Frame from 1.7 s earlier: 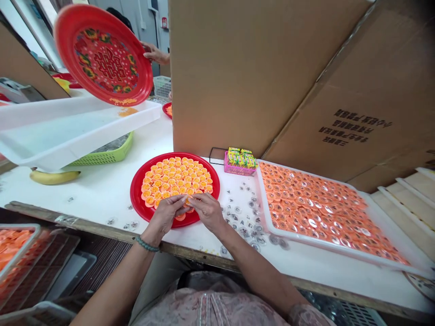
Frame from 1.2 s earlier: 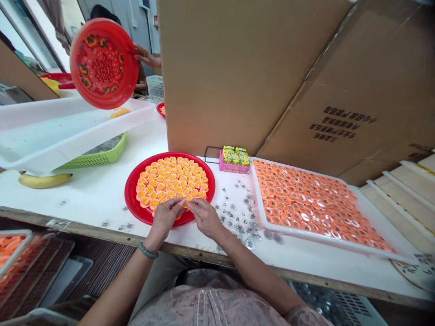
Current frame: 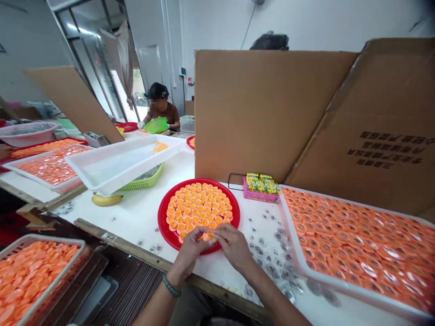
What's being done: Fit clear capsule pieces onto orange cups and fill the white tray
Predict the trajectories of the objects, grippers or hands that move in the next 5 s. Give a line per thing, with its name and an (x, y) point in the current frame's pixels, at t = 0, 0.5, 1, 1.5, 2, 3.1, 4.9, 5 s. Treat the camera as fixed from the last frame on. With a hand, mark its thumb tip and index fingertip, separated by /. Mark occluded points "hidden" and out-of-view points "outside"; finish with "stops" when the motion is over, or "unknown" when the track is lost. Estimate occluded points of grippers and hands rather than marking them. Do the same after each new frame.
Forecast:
orange cup: (207, 235) (211, 239) (203, 239) (211, 247) (213, 256) (229, 260) (292, 257) (329, 253)
clear capsule piece: hidden hidden hidden hidden hidden (234, 261) (293, 256) (331, 252)
left hand: (214, 240)/(209, 232) (213, 247)/(211, 235) (211, 245)/(207, 234) (216, 248)/(215, 242) (216, 250)/(216, 246) (229, 258)/(231, 254) unknown
right hand: (217, 233)/(211, 233) (216, 237)/(213, 241) (234, 227)/(230, 228) (233, 255)/(232, 259) (239, 260)/(234, 252) (236, 259)/(239, 259) (300, 257)/(297, 254) (337, 250)/(331, 248)

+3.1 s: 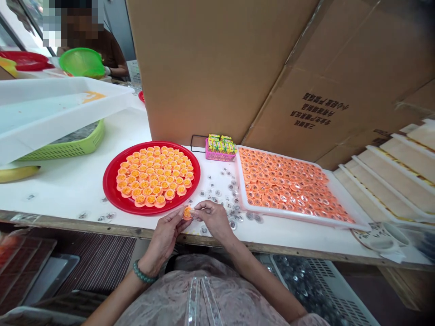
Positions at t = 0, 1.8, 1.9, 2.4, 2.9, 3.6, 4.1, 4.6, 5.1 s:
orange cup: (187, 213) (239, 200) (264, 192) hidden hidden hidden hidden hidden hidden
orange cup: (181, 190) (181, 190) (181, 190) (181, 190) (181, 190) (182, 190) (175, 195) (173, 200) (172, 209)
clear capsule piece: (191, 213) (240, 199) (266, 192) hidden hidden hidden hidden hidden hidden
right hand: (192, 211)/(196, 210) (245, 199)/(242, 198) (270, 189)/(266, 189) unknown

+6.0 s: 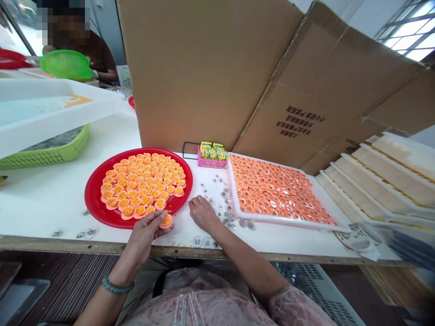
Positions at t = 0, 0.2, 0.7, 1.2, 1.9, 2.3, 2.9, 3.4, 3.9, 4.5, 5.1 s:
orange cup: (166, 221) (167, 221) (174, 222) (179, 222) (181, 220) (183, 221) (184, 220) (182, 223) (184, 210) (165, 198) (154, 204)
left hand: (168, 212)/(168, 212) (169, 213)/(169, 214) (177, 218)/(178, 214) (185, 224)/(184, 213) (185, 218)/(188, 213) (186, 219)/(188, 213) (188, 220)/(189, 212) (188, 223)/(187, 219) (190, 210)/(184, 202) (169, 202)/(167, 194) (160, 201)/(154, 197)
right hand: (193, 209)/(191, 209) (196, 206)/(191, 204) (190, 217)/(192, 212) (184, 221)/(184, 218) (189, 224)/(186, 214) (187, 227)/(184, 215) (187, 225)/(183, 213) (188, 230)/(182, 218) (182, 205)/(180, 206) (162, 199)/(163, 196) (175, 215)/(174, 217)

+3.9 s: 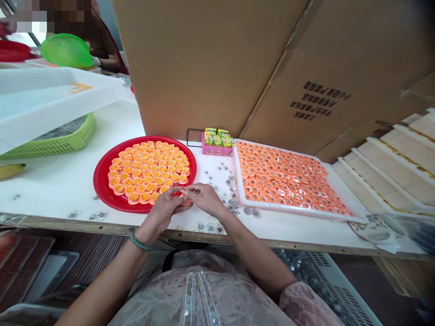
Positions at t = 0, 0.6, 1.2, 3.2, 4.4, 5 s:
orange cup: (186, 197) (166, 185) (156, 191) hidden hidden hidden
left hand: (190, 197)/(185, 190) (170, 189)/(169, 181) (161, 188)/(155, 184) unknown
right hand: (183, 192)/(181, 193) (163, 187)/(164, 183) (178, 202)/(177, 204) (334, 179)/(331, 184) (316, 180)/(315, 175) (316, 179)/(315, 173)

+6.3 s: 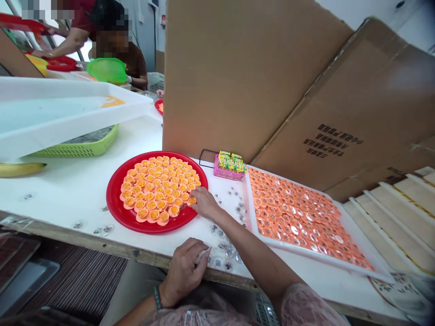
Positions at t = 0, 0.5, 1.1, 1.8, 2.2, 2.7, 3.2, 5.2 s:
orange cup: (192, 201) (188, 208) (182, 210) (181, 213) (181, 218) (182, 218) (189, 215) (334, 214)
clear capsule piece: hidden hidden hidden (195, 208) (191, 215) (191, 217) (190, 214) (330, 213)
left hand: (206, 253)/(211, 251) (181, 206)/(182, 203) (186, 205)/(185, 203) (178, 209)/(182, 201) (180, 214)/(182, 209) (181, 213)/(183, 210) (187, 215)/(188, 209) unknown
right hand: (190, 205)/(190, 199) (187, 213)/(186, 206) (217, 198)/(216, 199) (195, 208)/(194, 201) (192, 216)/(195, 211) (193, 218)/(195, 213) (192, 215)/(194, 216) (335, 212)/(331, 215)

